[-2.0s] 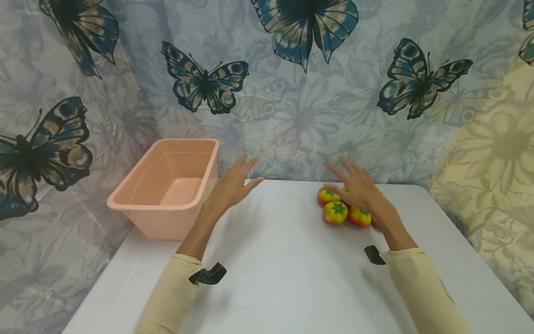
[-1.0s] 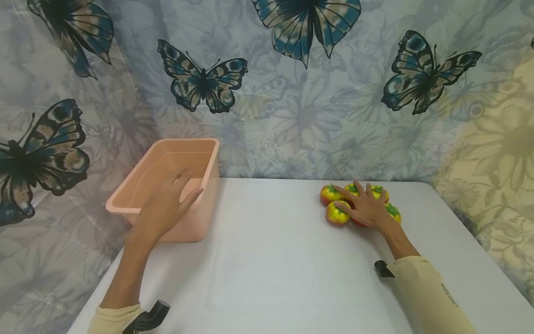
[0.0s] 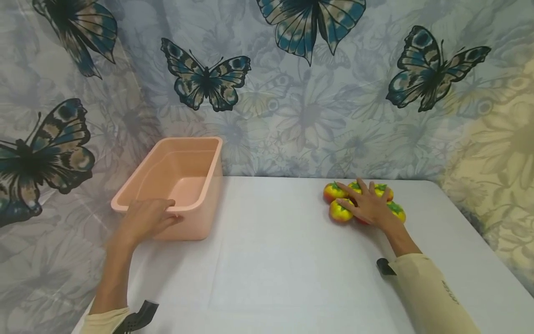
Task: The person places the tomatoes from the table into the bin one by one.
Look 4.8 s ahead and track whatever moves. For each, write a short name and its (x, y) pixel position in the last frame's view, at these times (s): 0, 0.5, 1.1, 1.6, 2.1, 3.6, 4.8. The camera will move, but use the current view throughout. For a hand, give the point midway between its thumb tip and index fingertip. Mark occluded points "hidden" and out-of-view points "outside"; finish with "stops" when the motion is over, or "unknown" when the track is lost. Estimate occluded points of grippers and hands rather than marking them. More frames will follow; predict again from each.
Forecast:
peach plastic bin: (171, 186) (179, 188) (208, 190) (244, 187) (267, 184) (280, 182) (280, 181)
left hand: (184, 215) (194, 218) (224, 225) (266, 218) (291, 214) (299, 199) (261, 182)

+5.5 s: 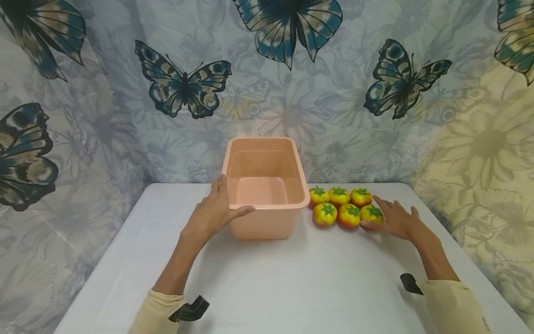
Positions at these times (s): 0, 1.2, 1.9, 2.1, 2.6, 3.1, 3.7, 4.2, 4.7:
red-yellow tomato: (371, 217) (381, 198) (364, 176) (355, 172) (321, 165) (289, 165) (251, 201) stops
right hand: (377, 210) (386, 198) (368, 172) (359, 168) (326, 160) (294, 160) (279, 174) (285, 168) (305, 164)

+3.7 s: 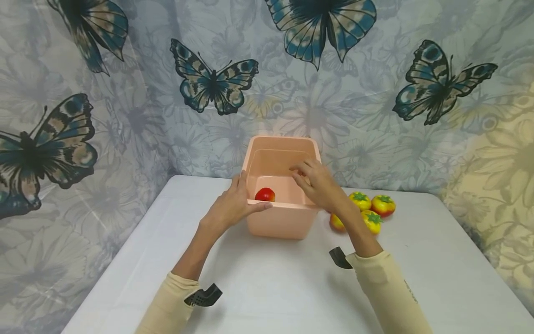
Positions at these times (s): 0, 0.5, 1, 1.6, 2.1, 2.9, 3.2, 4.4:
right hand: (298, 174) (305, 169) (326, 165) (357, 156) (377, 154) (393, 172) (394, 188) (397, 209)

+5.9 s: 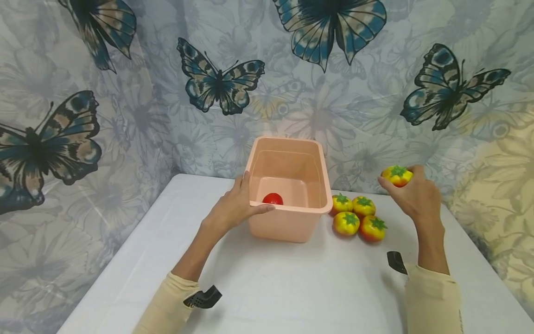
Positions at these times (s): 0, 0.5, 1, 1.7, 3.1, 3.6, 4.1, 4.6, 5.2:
red-yellow tomato: (396, 177) (373, 175) (342, 178) (314, 183) hidden hidden hidden hidden hidden
red-yellow tomato: (373, 228) (373, 228) (373, 228) (373, 228) (373, 228) (373, 228) (373, 228) (378, 229) (385, 204)
right hand: (404, 175) (381, 172) (347, 175) (319, 182) (358, 170) (382, 175) (383, 217) (386, 232) (394, 205)

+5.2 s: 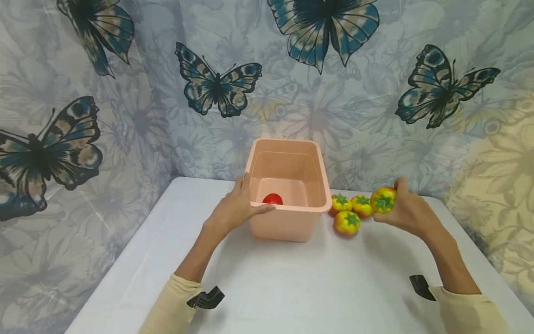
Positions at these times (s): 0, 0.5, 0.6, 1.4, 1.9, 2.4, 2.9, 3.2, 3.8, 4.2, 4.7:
red-yellow tomato: (383, 200) (378, 189) (377, 187) (341, 173) (312, 180) (296, 180) stops
right hand: (392, 202) (383, 186) (383, 184) (349, 169) (315, 176) (310, 174) (324, 170) (335, 168) (361, 172) (373, 175) (378, 186)

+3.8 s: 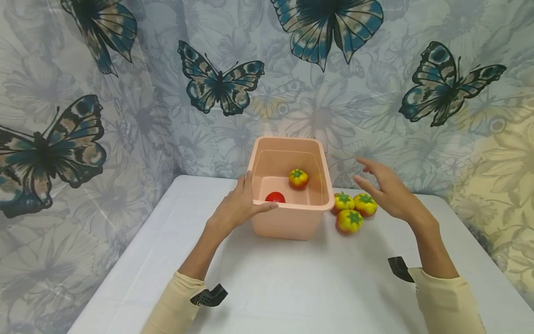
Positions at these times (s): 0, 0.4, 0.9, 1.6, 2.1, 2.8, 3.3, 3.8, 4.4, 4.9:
red-yellow tomato: (365, 205) (365, 205) (365, 205) (365, 205) (366, 203) (383, 192) (380, 188) (378, 179) (355, 175) (327, 173)
right hand: (364, 170) (376, 174) (381, 184) (379, 199) (379, 206) (389, 190) (386, 184) (387, 175) (364, 170) (331, 167)

